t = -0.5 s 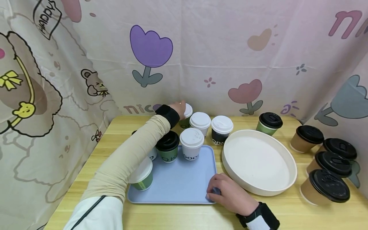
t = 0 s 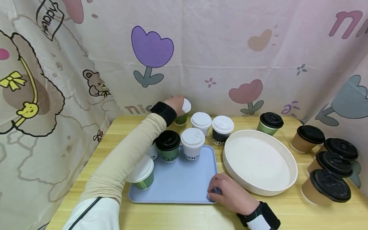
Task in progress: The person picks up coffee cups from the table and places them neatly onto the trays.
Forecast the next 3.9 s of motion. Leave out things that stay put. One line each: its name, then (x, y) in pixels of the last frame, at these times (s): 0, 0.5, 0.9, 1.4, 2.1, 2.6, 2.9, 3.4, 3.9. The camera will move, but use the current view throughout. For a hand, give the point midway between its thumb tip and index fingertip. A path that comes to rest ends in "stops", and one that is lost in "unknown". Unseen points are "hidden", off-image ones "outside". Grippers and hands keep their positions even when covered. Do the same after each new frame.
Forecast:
green coffee cup with white lid: (183, 112) (184, 101) (175, 106) (171, 136) (169, 166) (169, 169) stops
left hand: (178, 105) (178, 96) (167, 104) (161, 134) (161, 168) (161, 172) stops

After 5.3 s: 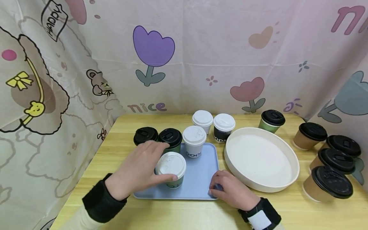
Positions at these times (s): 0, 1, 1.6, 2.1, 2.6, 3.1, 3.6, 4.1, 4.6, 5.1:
white coffee cup with white lid: (202, 121) (202, 121) (206, 121) (207, 121) (205, 120) (203, 113) (210, 106) (206, 129) (198, 148) (201, 161)
left hand: (168, 162) (195, 113) (202, 116) (203, 119) (201, 118) (203, 110) (208, 104) (203, 127) (196, 146) (200, 160)

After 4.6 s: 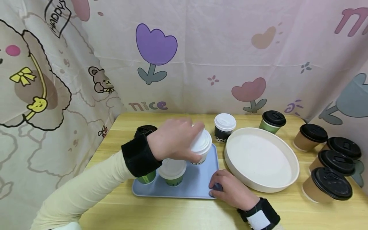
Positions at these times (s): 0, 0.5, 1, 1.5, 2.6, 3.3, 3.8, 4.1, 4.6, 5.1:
white coffee cup with white lid: (199, 146) (201, 160) (200, 163) (201, 164) (205, 167) stops
left hand: (197, 145) (200, 159) (200, 161) (201, 162) (204, 165) (201, 166) (202, 165) (202, 166) (202, 161) (207, 144)

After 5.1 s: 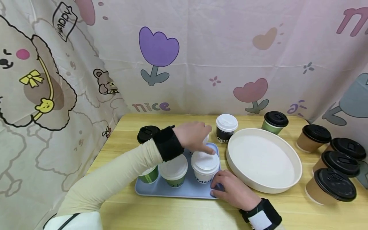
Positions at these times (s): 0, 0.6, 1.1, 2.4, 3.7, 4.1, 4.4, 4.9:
left hand: (208, 144) (216, 127) (223, 127) (224, 132) (257, 190) (248, 181) (250, 187) (255, 186)

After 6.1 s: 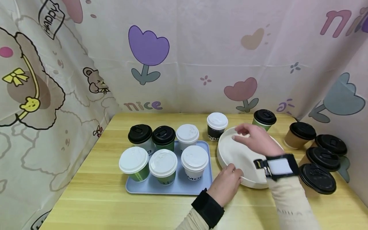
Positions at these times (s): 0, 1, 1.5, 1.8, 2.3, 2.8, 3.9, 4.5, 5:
black coffee cup with white lid: (216, 127) (215, 127) (234, 118) (256, 134) (264, 153) (263, 158) (263, 165) stops
left hand: (240, 180) (239, 181) (240, 180) (239, 180) (235, 177) (230, 174) stops
right hand: (231, 135) (208, 121) (229, 112) (250, 127) (259, 145) (257, 151) (256, 160) (257, 158) (296, 158)

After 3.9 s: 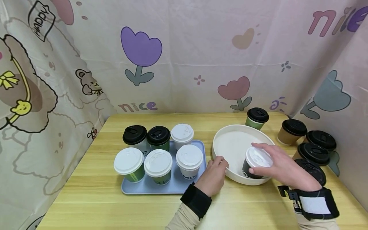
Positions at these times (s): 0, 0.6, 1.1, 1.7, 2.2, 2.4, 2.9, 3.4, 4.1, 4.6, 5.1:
black coffee cup with white lid: (256, 162) (257, 162) (259, 162) (259, 162) (259, 162) (259, 162) (259, 162) (259, 162) (259, 162) (253, 162) (245, 160)
brown coffee cup with black lid: (312, 171) (312, 171) (312, 171) (312, 171) (299, 172) (299, 171) (298, 170) (297, 169) (296, 166) (293, 161) (280, 152)
left hand: (224, 171) (224, 171) (224, 171) (232, 174) (237, 177) (236, 177) (238, 178) (239, 178) (240, 179) (232, 175) (222, 168)
right hand: (249, 157) (250, 156) (287, 154) (306, 163) (301, 165) (300, 166) (300, 166) (301, 164) (300, 164) (298, 160) (292, 155)

